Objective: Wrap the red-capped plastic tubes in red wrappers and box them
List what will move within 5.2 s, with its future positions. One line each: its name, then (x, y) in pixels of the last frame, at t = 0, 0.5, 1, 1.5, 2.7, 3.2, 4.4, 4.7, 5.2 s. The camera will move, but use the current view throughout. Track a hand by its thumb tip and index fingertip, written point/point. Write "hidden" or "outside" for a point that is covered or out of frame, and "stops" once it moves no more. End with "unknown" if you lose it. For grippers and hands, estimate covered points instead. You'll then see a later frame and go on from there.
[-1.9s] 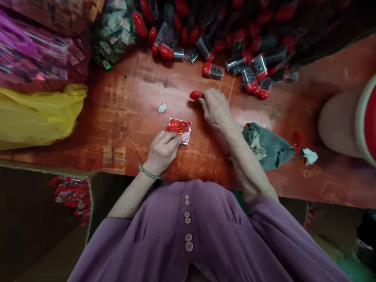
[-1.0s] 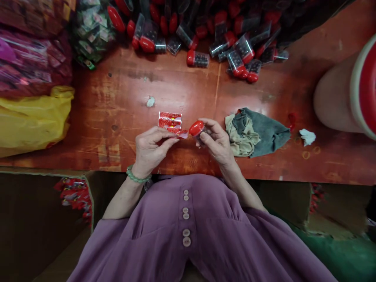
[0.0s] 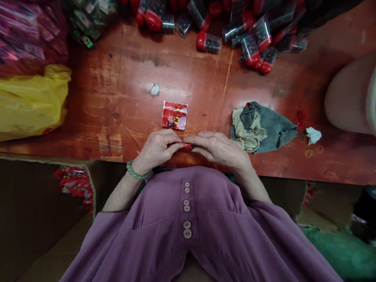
red-capped clear tube: (192, 146) (192, 140) (193, 139) (190, 137) (188, 134) (179, 132) (181, 131) (180, 139) (121, 171)
red printed wrapper: (184, 146) (176, 138) (176, 135) (174, 132) (168, 121) (154, 116) (167, 125) (169, 132) (115, 171)
left hand: (185, 144)/(185, 146) (181, 142)/(184, 132) (185, 138)/(182, 142) (187, 135)/(185, 139) (180, 130)/(180, 129) (170, 121)/(171, 121) (179, 130)/(181, 132) (181, 142)/(185, 144) (139, 176)/(140, 165)
right hand: (192, 150)/(183, 141) (191, 139)/(183, 135) (191, 136)/(182, 130) (190, 135)/(183, 129) (180, 140)/(179, 120) (179, 136)/(174, 125) (176, 141)/(179, 129) (176, 149)/(182, 140) (161, 172)/(167, 158)

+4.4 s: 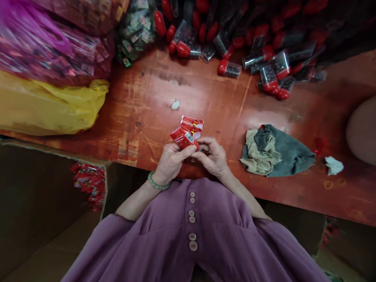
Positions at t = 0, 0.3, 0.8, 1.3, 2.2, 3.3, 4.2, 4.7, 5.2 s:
red-capped clear tube: (196, 146) (195, 154) (138, 177) hidden hidden hidden hidden hidden hidden
red printed wrapper: (184, 139) (185, 146) (133, 177) hidden hidden hidden hidden hidden hidden
red-capped clear tube: (269, 79) (269, 79) (269, 79) (269, 79) (269, 79) (232, 99) (200, 155) (200, 161) (203, 164)
red printed wrapper: hidden hidden hidden hidden (191, 133) (189, 134) (190, 157) (190, 160) (190, 163)
left hand: (196, 146)/(196, 147) (197, 158)/(199, 160) (153, 184)/(155, 173) (148, 164)/(142, 148) (192, 142)/(196, 136) (188, 141)/(184, 141) (190, 157)/(190, 158) (194, 163)/(193, 161) (197, 166)/(197, 165)
right hand: (191, 155)/(195, 144) (190, 163)/(196, 155) (173, 183)/(179, 170) (198, 141)/(191, 138) (252, 146)/(249, 149) (227, 110)/(225, 95) (209, 158)/(199, 152) (205, 165)/(198, 163) (204, 167)/(205, 170)

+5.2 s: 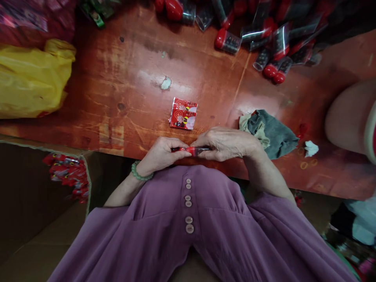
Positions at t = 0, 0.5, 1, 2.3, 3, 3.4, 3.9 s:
red-capped clear tube: (197, 150) (198, 144) (198, 139) (197, 136) (198, 127) (200, 121) (199, 125)
red printed wrapper: (183, 150) (186, 143) (178, 134) (181, 127) (181, 110) (188, 104) (188, 105)
left hand: (191, 153)/(190, 152) (186, 140)/(188, 138) (187, 136)/(187, 137) (196, 127)/(193, 125) (194, 116)/(192, 117) (196, 118)/(195, 116) (194, 116)/(192, 116)
right hand: (198, 153)/(199, 156) (200, 146)/(185, 138) (198, 138)/(187, 126) (195, 147)/(188, 125) (192, 134)/(191, 125) (194, 127)/(195, 111) (193, 133)/(194, 113)

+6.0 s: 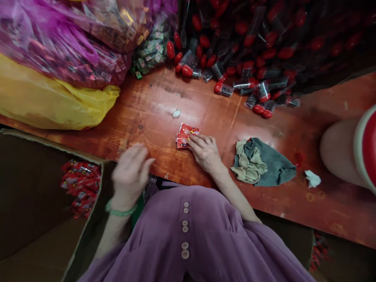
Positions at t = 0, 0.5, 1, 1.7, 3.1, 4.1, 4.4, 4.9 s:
red-capped clear tube: (261, 107) (261, 107) (258, 109) (216, 132) (202, 153) (201, 153) (194, 149) (193, 148)
red-capped clear tube: (269, 110) (269, 110) (267, 112) (219, 121) stops
red printed wrapper: (183, 142) (192, 139) (192, 139) (193, 139) (194, 151) (187, 150) (181, 145) (178, 138)
left hand: (151, 161)/(149, 147) (184, 145)/(195, 141) (188, 141)/(194, 139) (190, 138)/(191, 141) (194, 154)/(193, 153) (186, 148)/(190, 140) (191, 149)/(191, 149) (189, 143)/(187, 144)
right hand: (190, 147)/(185, 142) (195, 147)/(193, 146) (251, 114)/(262, 102) (223, 136)/(215, 128) (206, 156)/(196, 149) (201, 153)/(193, 146) (197, 151)/(191, 143) (192, 154)/(188, 139)

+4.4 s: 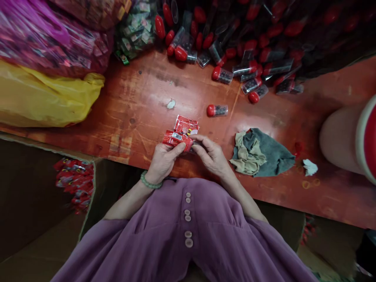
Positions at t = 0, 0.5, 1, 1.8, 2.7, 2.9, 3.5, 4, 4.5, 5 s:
red-capped clear tube: (191, 144) (191, 142) (192, 143) (196, 144) (195, 138) (193, 136) (193, 134) (197, 137) (191, 148) (189, 149)
red printed wrapper: (176, 139) (173, 132) (173, 130) (175, 127) (177, 122) (175, 122) (180, 124) (183, 128) (181, 136) (181, 135)
left hand: (187, 144)/(188, 143) (185, 137)/(184, 139) (184, 138)/(182, 136) (190, 136)/(188, 133) (187, 132)/(185, 130) (188, 130)/(184, 130) (191, 134)/(190, 136) (191, 136)/(189, 145) (187, 141)/(188, 143) (188, 140)/(189, 139)
right hand: (194, 146)/(187, 137) (189, 148)/(184, 133) (192, 150)/(188, 134) (194, 149)/(190, 132) (192, 145)/(190, 127) (190, 144)/(186, 127) (192, 142)/(187, 127) (190, 143)/(187, 127) (189, 153)/(188, 138) (186, 152)/(188, 137)

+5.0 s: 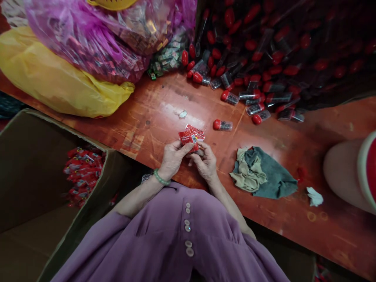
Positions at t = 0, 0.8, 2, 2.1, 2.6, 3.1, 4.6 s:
red-capped clear tube: (194, 148) (193, 147) (194, 144) (192, 142) (192, 147) (192, 153) (178, 151)
red printed wrapper: (188, 139) (188, 140) (194, 138) (192, 137) (194, 135) (196, 136) (175, 141)
left hand: (194, 143)/(195, 144) (193, 144)/(195, 145) (200, 146)/(200, 150) (198, 148)/(199, 144) (195, 149)/(199, 140) (192, 155)/(200, 145) (178, 138)/(184, 141)
right hand: (191, 155)/(194, 143) (192, 153)/(194, 147) (194, 151)/(199, 149) (193, 151)/(195, 148) (191, 150)/(189, 145) (197, 151)/(189, 146) (178, 158)/(177, 146)

